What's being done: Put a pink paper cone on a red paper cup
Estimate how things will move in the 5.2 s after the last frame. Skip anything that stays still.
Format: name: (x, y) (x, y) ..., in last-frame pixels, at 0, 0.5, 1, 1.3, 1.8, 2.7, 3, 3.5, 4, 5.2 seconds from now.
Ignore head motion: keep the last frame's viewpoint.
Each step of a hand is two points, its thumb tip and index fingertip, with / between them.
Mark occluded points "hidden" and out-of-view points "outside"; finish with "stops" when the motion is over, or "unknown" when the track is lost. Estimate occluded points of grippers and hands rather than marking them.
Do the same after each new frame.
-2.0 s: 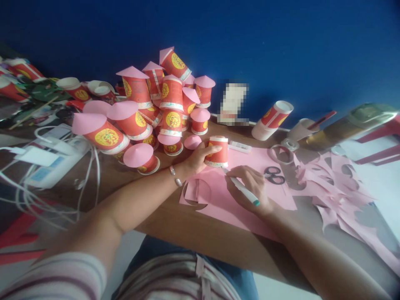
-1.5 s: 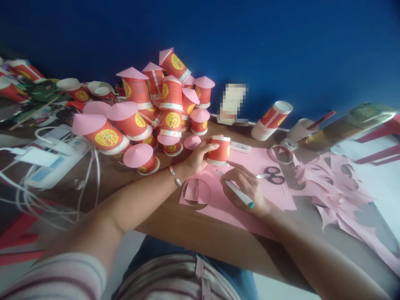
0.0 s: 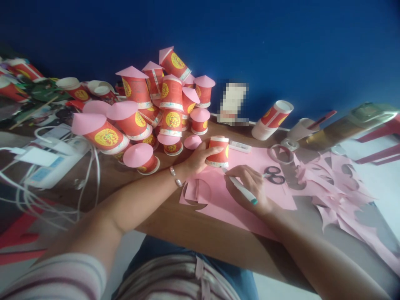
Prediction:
red paper cup with yellow emblem: (218, 152) (218, 152) (219, 152) (218, 150) (219, 150) (219, 146) stops
white pen with teal end: (244, 190) (242, 193) (242, 194) (242, 194) (240, 196) (238, 193) (242, 194) (248, 191) (252, 188) (260, 169)
right hand: (228, 177)/(226, 179) (226, 179)/(223, 181) (226, 179)/(223, 182) (225, 179)/(223, 182) (224, 181)/(221, 183) (222, 181)/(218, 180) (224, 179)/(220, 177) (229, 177)/(227, 176) (230, 174)/(231, 175) (240, 158)/(241, 160)

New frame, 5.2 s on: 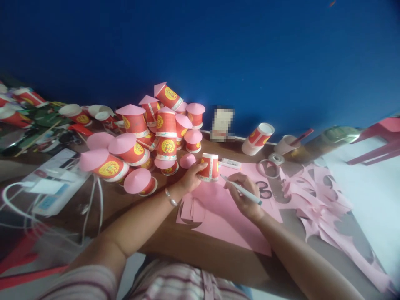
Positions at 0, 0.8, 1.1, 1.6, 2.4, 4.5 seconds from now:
white pen with teal end: (245, 193) (235, 184) (232, 184) (229, 187) (237, 180) (230, 187)
left hand: (207, 162)/(212, 162) (212, 167)/(216, 164) (215, 173)/(216, 164) (215, 173)/(214, 165) (208, 168)/(213, 164) unknown
right hand: (229, 182)/(229, 184) (219, 172)/(220, 172) (217, 173)/(217, 172) (216, 175)/(214, 174) (220, 169)/(222, 169) (218, 174)/(215, 173)

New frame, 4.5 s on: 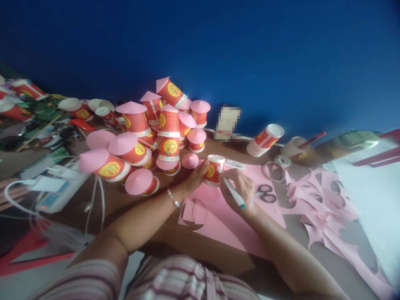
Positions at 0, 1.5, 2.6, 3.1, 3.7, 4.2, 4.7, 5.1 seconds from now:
white pen with teal end: (234, 193) (240, 194) (247, 190) (246, 189) (242, 198) (237, 197) (239, 195) (245, 191)
right hand: (222, 178)/(220, 177) (224, 177)/(223, 178) (229, 175)/(229, 176) (228, 176)/(228, 176) (224, 181)/(223, 181) (221, 182)/(221, 181) (223, 180)/(223, 180) (227, 176)/(227, 177)

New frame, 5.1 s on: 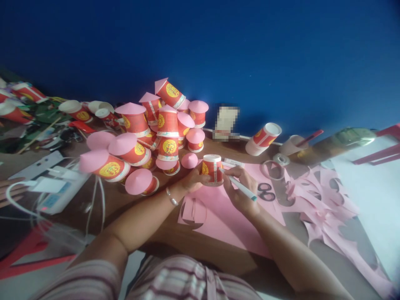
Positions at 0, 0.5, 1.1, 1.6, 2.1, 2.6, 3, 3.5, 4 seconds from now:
white pen with teal end: (243, 188) (245, 186) (242, 192) (240, 191) (240, 193) (248, 185) (238, 174) (234, 175) (233, 178)
left hand: (213, 178)/(219, 167) (211, 178)/(219, 165) (214, 179)/(220, 170) (216, 181)/(222, 170) (216, 180)/(221, 168) (214, 177)/(219, 163) (212, 171)/(217, 157) (216, 174)/(221, 162) (216, 171)/(217, 162)
right hand: (225, 174)/(226, 176) (227, 173)/(227, 175) (224, 176)/(224, 177) (223, 176)/(223, 178) (222, 179)/(222, 181) (232, 170)/(230, 168) (230, 168)/(228, 163) (225, 171)/(224, 163) (225, 172)/(223, 164)

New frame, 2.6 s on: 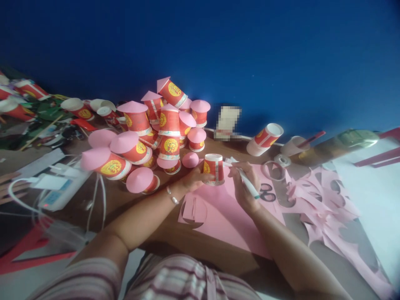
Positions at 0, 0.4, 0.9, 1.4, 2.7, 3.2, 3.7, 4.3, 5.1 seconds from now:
white pen with teal end: (249, 185) (239, 174) (235, 175) (234, 177) (229, 193) (227, 191) (235, 189) (238, 186) (230, 194)
right hand: (233, 170)/(231, 168) (231, 167)/(229, 162) (226, 171)/(225, 162) (226, 172)/(224, 163) (220, 182)/(217, 177) (221, 181)/(215, 176) (225, 176)/(222, 176) (227, 174)/(226, 175) (219, 181)/(217, 178)

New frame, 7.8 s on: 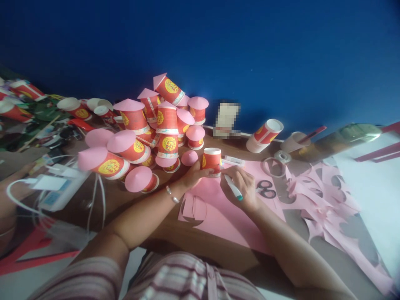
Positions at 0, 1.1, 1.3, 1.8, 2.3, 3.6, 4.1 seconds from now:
white pen with teal end: (233, 187) (225, 191) (228, 189) (234, 186) (237, 185) (233, 189) (238, 192)
right hand: (224, 174)/(221, 174) (218, 180)/(213, 176) (220, 178)/(215, 175) (224, 174)/(221, 173) (227, 173)/(223, 172) (223, 178)/(218, 177) (224, 176)/(221, 175)

